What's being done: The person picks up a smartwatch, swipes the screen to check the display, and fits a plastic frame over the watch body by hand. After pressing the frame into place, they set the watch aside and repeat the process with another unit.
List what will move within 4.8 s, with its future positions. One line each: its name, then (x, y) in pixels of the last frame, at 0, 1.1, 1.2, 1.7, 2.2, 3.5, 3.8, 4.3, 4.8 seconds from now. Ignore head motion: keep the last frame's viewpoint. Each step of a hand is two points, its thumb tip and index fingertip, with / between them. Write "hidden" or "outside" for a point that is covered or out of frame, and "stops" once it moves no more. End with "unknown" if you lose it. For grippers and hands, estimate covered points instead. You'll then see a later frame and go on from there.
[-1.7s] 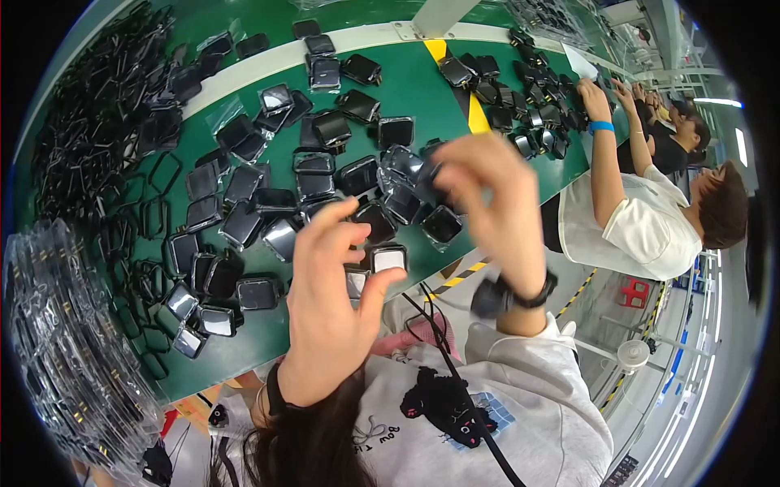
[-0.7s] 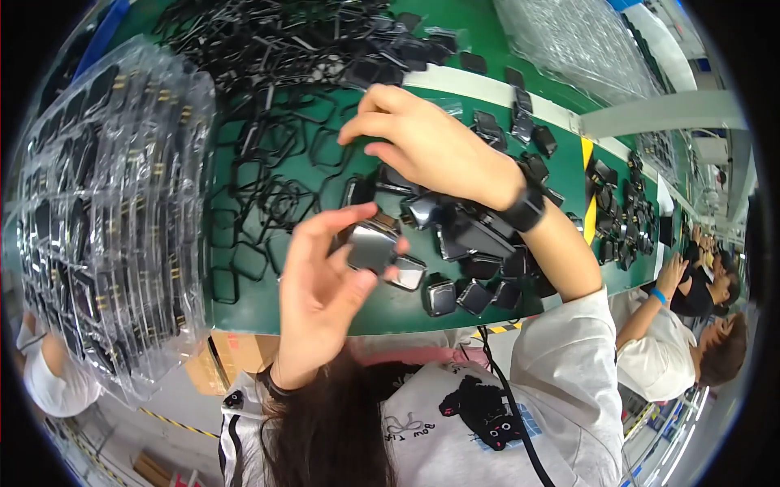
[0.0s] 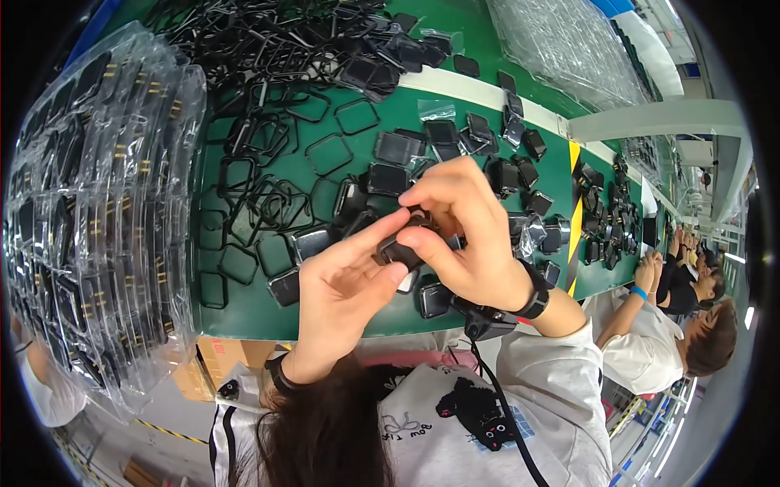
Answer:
black smartwatch body: (402, 243) (429, 237) (432, 240) (469, 265) (471, 260) (470, 285) (488, 293) (475, 276) (454, 284)
black cover in clear film: hidden (499, 318) (503, 323) (501, 324) (483, 293) hidden hidden hidden hidden
black plastic frame: (408, 231) (436, 234) (441, 237) (476, 263) (474, 258) (471, 283) (488, 292) (476, 277) (458, 284)
left hand: (405, 273)/(391, 204) (422, 261)/(407, 185) (429, 264)/(409, 181) (468, 284)/(456, 210) (455, 277)/(466, 221) (461, 292)/(468, 262) (468, 297)/(483, 282) (455, 283)/(482, 262) (448, 283)/(454, 262)
right hand: (401, 233)/(404, 200) (500, 322)/(514, 328) (501, 329)/(517, 332) (500, 334)/(520, 337) (492, 296)/(503, 286) (466, 313)/(486, 271) (476, 309)/(494, 282) (483, 287)/(496, 268) (474, 284)/(480, 273)

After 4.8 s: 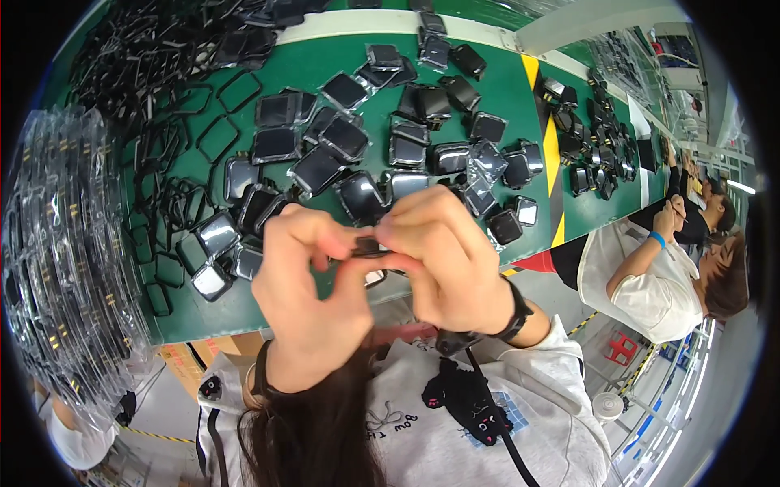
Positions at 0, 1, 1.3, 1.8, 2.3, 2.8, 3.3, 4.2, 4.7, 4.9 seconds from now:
black smartwatch body: (369, 247) (334, 230) (323, 225) (323, 225) (323, 225) (323, 225) hidden hidden hidden hidden
black smartwatch body: (459, 91) (316, 213) (263, 211) (324, 195) (239, 191) (212, 194) (309, 192) (345, 215) (352, 251) (376, 242)
black cover in clear film: (277, 110) (277, 110) (277, 110) (277, 110) (273, 112) (287, 132) (378, 269) hidden hidden hidden
black plastic frame: (238, 91) (238, 91) (240, 89) (292, 186) (227, 191) (209, 195) (305, 192) (342, 215) (351, 251) (376, 242)
left hand: (365, 247)/(346, 221) (295, 232)/(304, 173) (257, 237)/(235, 181) (296, 226)/(279, 163) (211, 210)/(211, 169) (182, 214)/(192, 172) (280, 213)/(273, 154) (352, 243)/(326, 186) (352, 254)/(334, 231) (372, 246)/(358, 224)
right hand: (399, 243)/(391, 228) (310, 100)/(291, 78) (262, 86)/(256, 79) (300, 161)/(302, 152) (294, 122)/(281, 109) (327, 147)/(291, 118) (409, 276)/(415, 265) (366, 224)/(349, 186) (363, 253)/(358, 229) (377, 252)/(378, 219)

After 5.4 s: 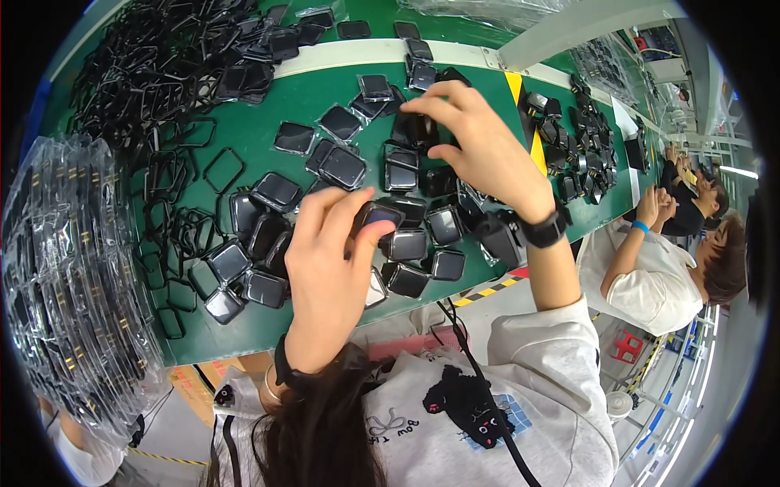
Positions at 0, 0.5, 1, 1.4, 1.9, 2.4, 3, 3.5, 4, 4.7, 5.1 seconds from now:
black smartwatch body: (420, 129) (315, 205) (352, 229) (310, 238) (295, 228) (347, 229) (375, 240) (372, 245) (372, 246) (362, 249) (364, 247)
black cover in clear film: (340, 123) (340, 123) (340, 123) (335, 126) (377, 209) (400, 264) hidden hidden hidden hidden hidden
black plastic frame: hidden (401, 175) (350, 227) (310, 238) (295, 228) (347, 229) (376, 240) (372, 245) (373, 246) (362, 249) (364, 247)
left hand: (378, 225)/(363, 193) (290, 209)/(321, 166) (323, 241)/(354, 195) (283, 253)/(305, 197) (287, 256)/(269, 195) (339, 263)/(311, 200) (373, 273)/(362, 206) (361, 267)/(353, 208) (345, 259)/(353, 209) (350, 271)/(345, 209) (337, 264)/(350, 213)
right hand: (439, 144)/(423, 109) (425, 159)/(415, 146) (372, 204)/(355, 183) (358, 141)/(337, 126) (403, 200)/(402, 193) (419, 271)/(440, 272) (385, 242)/(389, 212) (388, 262)/(390, 237) (385, 258)/(384, 225) (381, 262)/(379, 234) (383, 264)/(383, 246)

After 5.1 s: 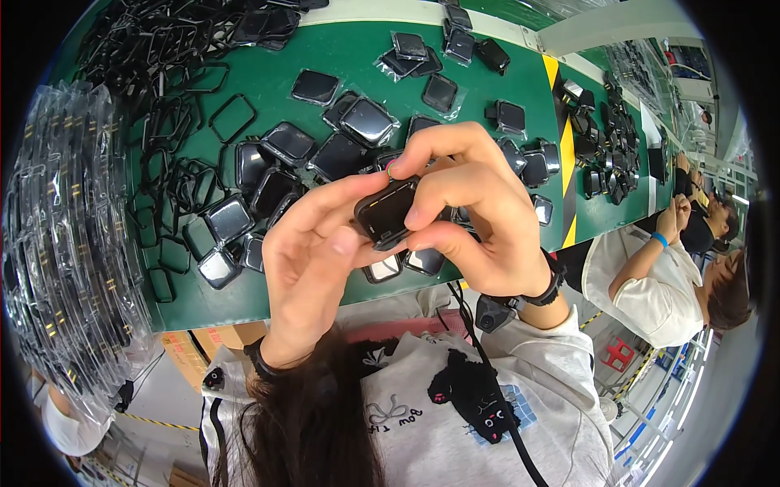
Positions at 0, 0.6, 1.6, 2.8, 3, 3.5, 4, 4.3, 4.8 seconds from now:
black smartwatch body: (389, 212) (403, 225) (390, 214) (422, 225) (412, 219) (413, 233) (443, 197) (521, 88) (512, 101)
black plastic frame: (389, 212) (402, 225) (390, 215) (422, 226) (412, 220) (416, 232) (445, 196) (520, 88) hidden
left hand: (355, 229)/(374, 172) (374, 254)/(381, 181) (388, 240)/(363, 191) (406, 256)/(379, 188) (387, 237)/(367, 186) (390, 236)/(390, 226) (420, 215)/(387, 190) (423, 210)/(416, 187) (411, 188)/(419, 149)
right hand: (408, 234)/(412, 213) (424, 238)/(426, 214) (410, 231)/(399, 192) (421, 262)/(420, 200) (411, 260)/(417, 205) (414, 251)/(426, 220) (453, 204)/(454, 163) (529, 105)/(527, 74) (505, 72)/(499, 36)

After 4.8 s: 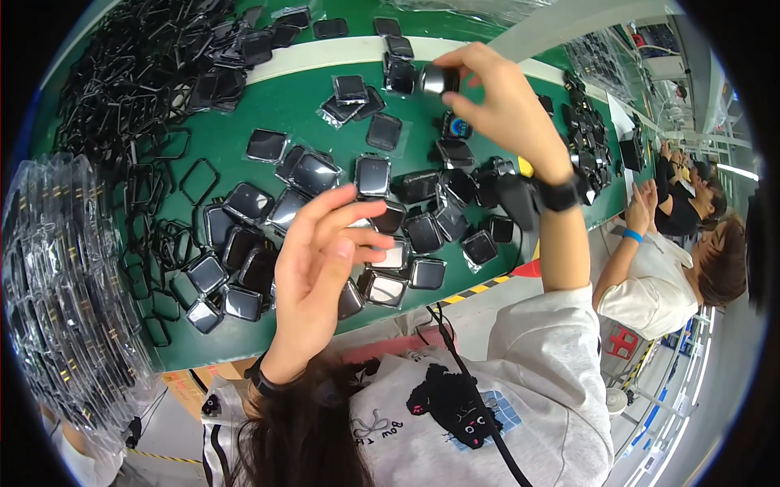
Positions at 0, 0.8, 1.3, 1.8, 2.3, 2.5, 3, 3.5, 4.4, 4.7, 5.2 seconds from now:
black smartwatch body: (439, 79) (191, 248) (288, 250) (214, 251) (197, 251) (192, 255) (242, 249) (302, 263) (357, 307) (385, 317) (392, 300)
black cover in clear film: (266, 145) (266, 145) (266, 145) (270, 145) (248, 156) (237, 218) (314, 259) hidden hidden hidden hidden
black plastic frame: (199, 181) (203, 192) (283, 246) (213, 251) (197, 251) (192, 255) (244, 248) (307, 261) (359, 305) (385, 316) (390, 299)
left hand: (351, 239)/(360, 198) (203, 267)/(187, 221) (287, 268)/(270, 216) (207, 265)/(199, 220) (187, 266)/(177, 224) (185, 267)/(173, 226) (251, 266)/(227, 210) (322, 290)/(291, 217) (356, 299)/(343, 283) (384, 311)/(377, 299) (380, 305)/(353, 282)
right hand: (449, 97)/(439, 61) (233, 180)/(217, 172) (300, 215)/(292, 203) (270, 147)/(265, 124) (257, 156)/(249, 136) (265, 217)/(248, 211) (338, 273)/(330, 286) (321, 265)/(307, 239) (359, 324)/(365, 284) (382, 331)/(396, 298) (385, 318)/(397, 290)

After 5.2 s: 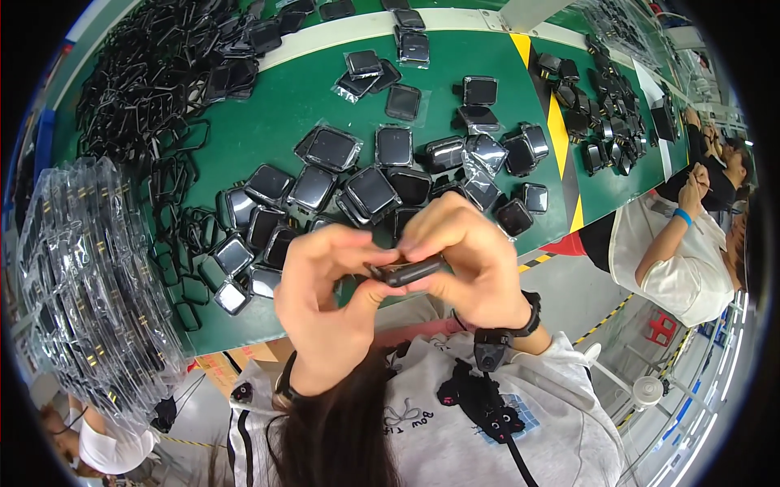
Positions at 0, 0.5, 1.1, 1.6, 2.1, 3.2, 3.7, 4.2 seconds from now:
black smartwatch body: (412, 270) (413, 275) (549, 193) (510, 185) (510, 185) hidden hidden hidden
black smartwatch body: hidden hidden hidden hidden (569, 175) (167, 258) (229, 229) (277, 228)
black plastic frame: hidden hidden hidden hidden hidden (195, 176) (219, 223) (276, 223)
left hand: (404, 278)/(372, 253) (402, 280)/(383, 295) unknown
right hand: (409, 292)/(419, 260) (417, 283)/(428, 268) (556, 184)/(560, 179) (536, 170)/(541, 154) (568, 181)/(579, 163) (221, 173)/(205, 162) (239, 202)/(215, 198) (277, 205)/(250, 187)

